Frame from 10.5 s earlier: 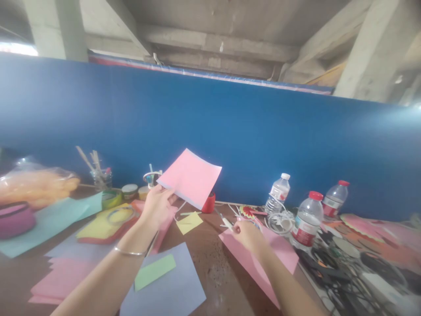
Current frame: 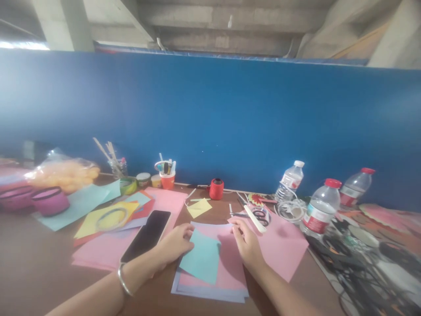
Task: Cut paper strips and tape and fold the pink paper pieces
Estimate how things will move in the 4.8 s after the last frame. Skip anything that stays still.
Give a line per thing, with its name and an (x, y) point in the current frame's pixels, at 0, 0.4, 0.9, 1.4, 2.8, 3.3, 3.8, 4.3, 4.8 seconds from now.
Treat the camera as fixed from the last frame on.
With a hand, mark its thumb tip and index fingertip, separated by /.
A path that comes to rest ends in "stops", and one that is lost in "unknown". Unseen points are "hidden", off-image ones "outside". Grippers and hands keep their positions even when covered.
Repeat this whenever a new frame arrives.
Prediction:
pink paper sheet with taped edges: (227, 263) (227, 270) (216, 274) (220, 283) (217, 271) (216, 209) (214, 247) (214, 245) (207, 247)
small light blue paper square: (201, 257) (206, 263) (209, 284) (218, 277) (195, 214) stops
lavender paper sheet: (208, 292) (209, 293) (197, 296) (182, 301) (216, 293) stops
left hand: (192, 245)/(196, 232) (190, 262)/(197, 241) (196, 288)/(200, 266) (196, 265)/(202, 251) (213, 231)/(214, 227) (190, 203)/(195, 201) (187, 263)/(188, 270) (189, 258)/(188, 268) (193, 249)/(191, 247)
right hand: (236, 227)/(231, 223) (218, 251)/(219, 237) (216, 284)/(217, 260) (224, 256)/(218, 257) (233, 228)/(232, 218) (249, 218)/(245, 215) (249, 260)/(237, 265) (241, 259)/(237, 266) (229, 278)/(211, 267)

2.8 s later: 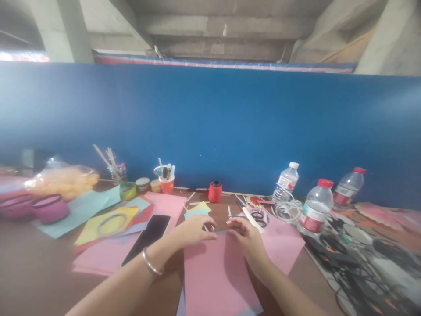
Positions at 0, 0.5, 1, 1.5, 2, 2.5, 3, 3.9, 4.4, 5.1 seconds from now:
pink paper sheet with taped edges: (216, 274) (214, 212) (213, 250) (213, 248) (206, 250) (201, 256) (202, 251) (212, 243) (214, 246) (208, 197)
left hand: (211, 234)/(212, 230) (189, 207)/(194, 205) (186, 266)/(188, 273) (189, 262)/(188, 272) (192, 253)/(191, 251) (193, 249)/(192, 250) (194, 243)/(192, 242) (209, 213)/(209, 221) (212, 217)/(210, 224) (181, 174)/(178, 170)
right hand: (231, 231)/(230, 220) (246, 219)/(242, 217) (248, 262)/(235, 267) (239, 260)/(235, 268) (228, 280)/(210, 269) (227, 270)/(212, 259) (221, 273)/(215, 250) (222, 211)/(217, 211) (220, 213)/(217, 219) (239, 190)/(243, 173)

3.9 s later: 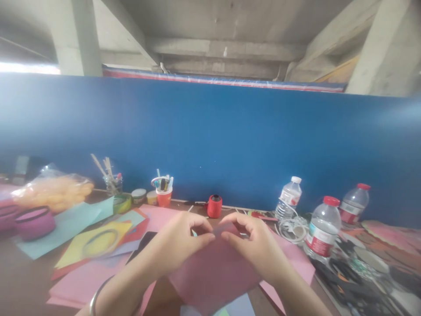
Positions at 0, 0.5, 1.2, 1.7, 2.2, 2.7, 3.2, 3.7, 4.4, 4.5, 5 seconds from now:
pink paper sheet with taped edges: (214, 272) (216, 277) (210, 216) (217, 218) (217, 207) (218, 209) (217, 236) (214, 216) (213, 224) (212, 226) (223, 261)
left hand: (211, 235)/(211, 244) (214, 240)/(212, 248) (182, 189)/(178, 184) (188, 202)/(185, 192) (187, 203)/(188, 194) (182, 201)/(187, 200) (179, 193)/(179, 194) (188, 199)/(189, 195) (191, 202)/(192, 199) (194, 208)/(194, 198) (210, 226)/(207, 213)
right hand: (226, 233)/(220, 232) (223, 236)/(220, 242) (244, 209)/(247, 189) (243, 208)/(242, 201) (244, 211)/(242, 202) (242, 216)/(245, 199) (280, 214)/(240, 197) (239, 212)/(233, 208) (253, 218)/(236, 222) (256, 223)/(236, 227) (231, 218)/(230, 222)

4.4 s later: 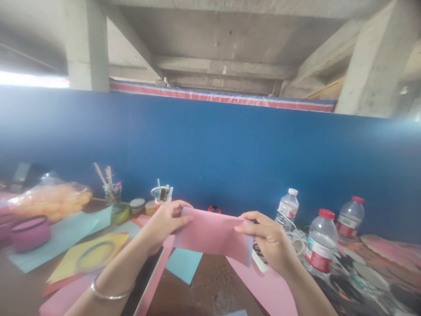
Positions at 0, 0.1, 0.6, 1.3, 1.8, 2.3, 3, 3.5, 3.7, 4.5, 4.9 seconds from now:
pink paper sheet with taped edges: (214, 235) (213, 237) (224, 273) (209, 282) (212, 285) (212, 286) (215, 262) (223, 235) (224, 234) (226, 242) (222, 237)
left hand: (192, 213)/(193, 210) (195, 219)/(195, 209) (211, 237)/(208, 224) (215, 246)/(221, 245) (218, 253)/(227, 240) (218, 253)/(227, 235) (203, 249)/(213, 233) (192, 218)/(193, 216) (192, 217)/(192, 217) (194, 225)/(195, 223) (190, 218)/(191, 220)
right hand: (252, 230)/(236, 233) (255, 235)/(236, 238) (231, 229)/(230, 233) (228, 239)/(223, 240) (230, 235)/(225, 233) (230, 234)/(225, 234) (245, 219)/(241, 222) (257, 213)/(255, 214) (259, 212)/(257, 213) (258, 219)/(256, 219) (256, 221)/(254, 219)

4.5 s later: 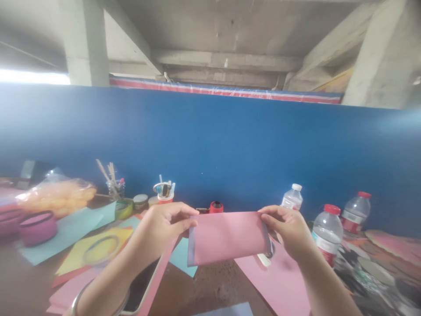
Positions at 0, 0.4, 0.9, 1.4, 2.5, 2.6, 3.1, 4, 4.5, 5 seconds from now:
pink paper sheet with taped edges: (229, 237) (225, 232) (225, 232) (226, 233) (217, 312) (215, 311) (214, 315) (211, 314) (210, 314) (217, 313)
left hand: (196, 220)/(198, 218) (192, 213)/(193, 215) (193, 213)/(195, 215) (192, 216)/(194, 217) outside outside outside/(208, 308) outside/(201, 291) outside/(199, 294) outside/(199, 292)
right hand: (261, 215)/(259, 215) (259, 216)/(257, 214) (258, 216)/(257, 215) (262, 218)/(261, 216) outside outside (227, 312)/(206, 290) (227, 310)/(208, 285) (230, 305)/(211, 284) (243, 314)/(230, 284)

